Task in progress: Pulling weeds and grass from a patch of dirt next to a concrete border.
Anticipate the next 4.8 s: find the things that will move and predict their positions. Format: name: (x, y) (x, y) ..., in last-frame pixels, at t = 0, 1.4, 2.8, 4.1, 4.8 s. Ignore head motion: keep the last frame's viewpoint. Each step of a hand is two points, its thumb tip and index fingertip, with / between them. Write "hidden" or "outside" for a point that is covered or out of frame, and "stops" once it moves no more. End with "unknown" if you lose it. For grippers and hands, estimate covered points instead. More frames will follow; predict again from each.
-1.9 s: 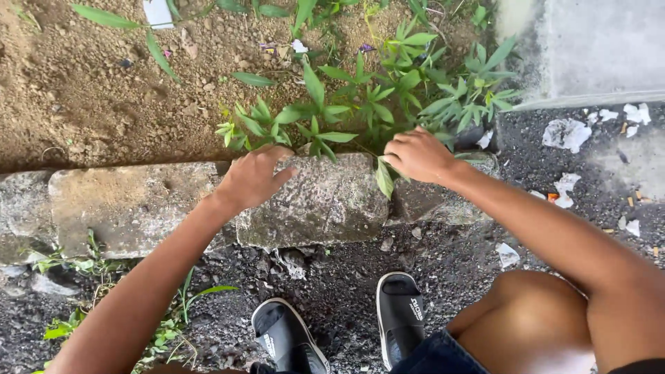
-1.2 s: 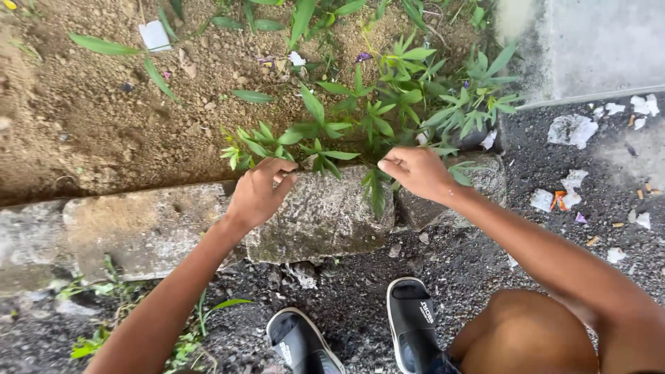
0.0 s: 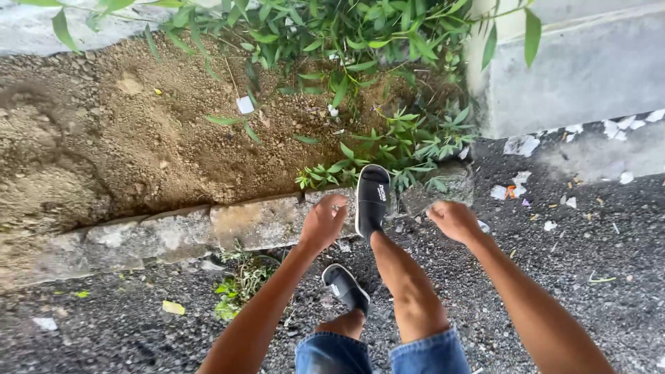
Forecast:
bunch of long-leaved green weeds: (332, 42) outside (288, 37) (309, 54) (322, 39)
left hand: (344, 206)/(344, 199) outside (299, 69)/(292, 73) (321, 93)/(311, 96) (299, 46)/(297, 38)
right hand: (426, 211)/(435, 215) (332, 48)/(336, 54) (339, 56)/(341, 61) (346, 27)/(342, 38) outside/(351, 11)

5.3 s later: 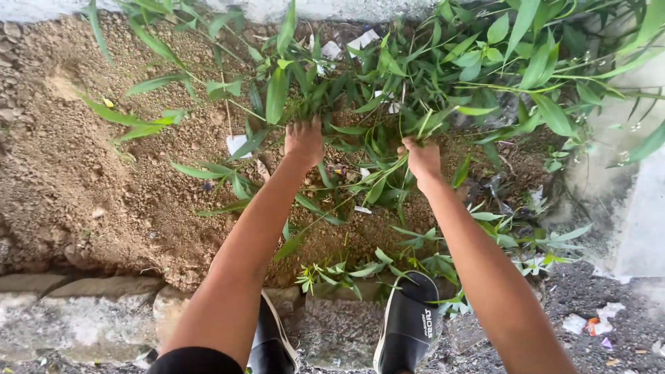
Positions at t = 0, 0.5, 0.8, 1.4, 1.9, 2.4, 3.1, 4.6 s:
bunch of long-leaved green weeds: (379, 171) (339, 167) (349, 166) (384, 174) (388, 176) (383, 185) (352, 178) (363, 165)
left hand: (317, 144)/(314, 113) (341, 186)/(343, 187) (337, 186)/(338, 183) (366, 146)/(368, 147) (405, 144)/(401, 149) (392, 133)/(402, 151) (373, 156)/(373, 153) (344, 175)/(347, 173)
right hand: (407, 139)/(404, 140) (372, 111)/(374, 117) (404, 81)/(401, 91) (424, 127)/(411, 140) (410, 145)/(399, 151) (392, 168)/(382, 177) (437, 62)/(437, 26) (376, 131)/(364, 158)

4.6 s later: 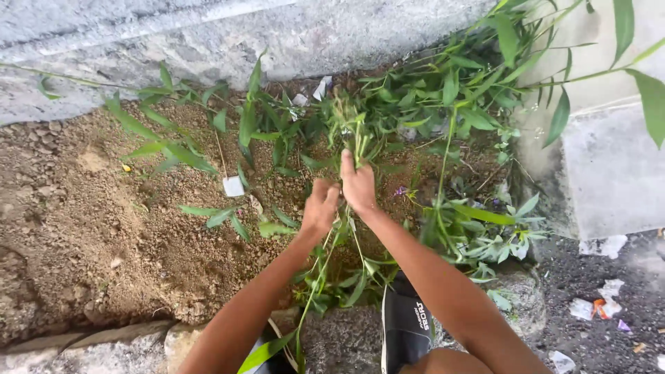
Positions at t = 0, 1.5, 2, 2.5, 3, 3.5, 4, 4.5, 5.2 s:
bunch of long-leaved green weeds: (345, 182) (279, 176) (303, 192) (294, 185) (329, 179) (346, 195) (343, 190) (306, 200) (288, 200)
left hand: (331, 192)/(335, 192) (283, 152)/(290, 162) (315, 165)/(319, 174) (299, 149)/(308, 157) (347, 144)/(348, 155) (354, 162)/(358, 168) (350, 164)/(344, 177) (310, 176)/(315, 193) (280, 166)/(282, 176)
right hand: (348, 151)/(344, 175) (360, 114)/(377, 122) (353, 139)/(362, 158) (337, 166)/(348, 147) (363, 161)/(359, 175) (353, 194)/(356, 197) (360, 129)/(357, 129) (348, 160)/(342, 167) (327, 167)/(340, 155)

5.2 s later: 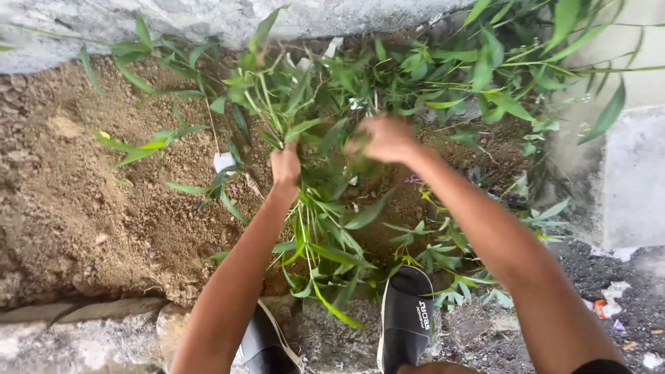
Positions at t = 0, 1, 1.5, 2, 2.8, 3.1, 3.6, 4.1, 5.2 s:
bunch of long-leaved green weeds: (296, 177) (297, 182) (320, 186) (333, 183) (324, 182) (346, 183) (299, 164) (261, 180) (287, 182)
left hand: (289, 139)/(291, 150) (308, 158)/(317, 165) (333, 157)/(333, 166) (342, 154)/(342, 165) (331, 152)/(332, 158) (360, 155)/(357, 161) (312, 127)/(317, 130) (269, 142)/(276, 152) (282, 153)/(285, 145)
right hand: (345, 149)/(358, 135) (377, 107)/(380, 114) (366, 141)/(356, 144) (382, 104)/(389, 102) (401, 122)/(402, 126) (356, 185)/(354, 184) (400, 102)/(397, 85) (393, 111)/(396, 117) (324, 184)/(324, 173)

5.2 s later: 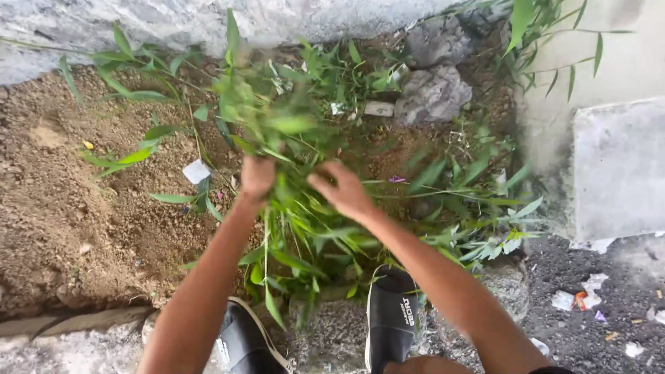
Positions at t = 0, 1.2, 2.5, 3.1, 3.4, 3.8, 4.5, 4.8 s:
bunch of long-leaved green weeds: (281, 182) (274, 177) (213, 204) (224, 209) (227, 204) (244, 202) (292, 182) (228, 200)
left hand: (274, 153)/(276, 146) (280, 158)/(284, 165) (209, 183)/(217, 186) (221, 192)/(228, 198) (227, 186)/(233, 191) (243, 181)/(247, 185) (311, 165)/(303, 167) (221, 177)/(217, 175)
right hand: (317, 181)/(316, 172) (378, 125)/(380, 130) (302, 119)/(298, 86) (298, 104)/(316, 111) (352, 67)/(350, 84) (399, 85)/(388, 98) (302, 199)/(298, 184) (295, 171)/(296, 152)

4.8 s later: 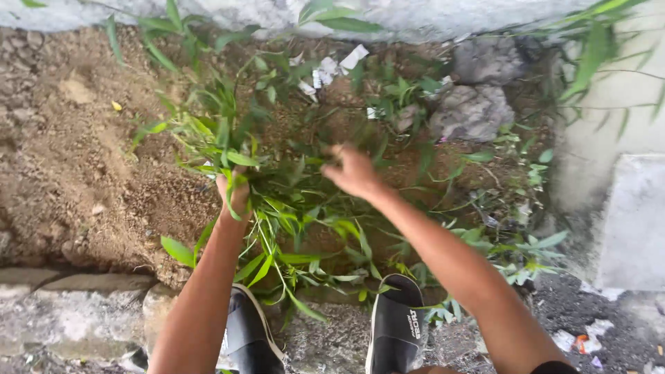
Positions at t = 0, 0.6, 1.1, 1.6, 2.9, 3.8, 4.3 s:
bunch of long-leaved green weeds: (247, 187) (212, 199) (222, 201) (242, 193) (299, 155) (61, 109) (118, 166)
left hand: (244, 163)/(240, 159) (213, 179)/(214, 172) (229, 178)/(231, 179) (248, 172)/(249, 169) (315, 143)/(316, 130) (45, 98)/(58, 93) (143, 166)/(133, 128)
right hand: (324, 171)/(328, 151) (329, 117)/(341, 110) (331, 116)/(342, 120) (379, 102)/(388, 110) (319, 187)/(323, 167) (182, 179)/(123, 107) (158, 175)/(143, 130)

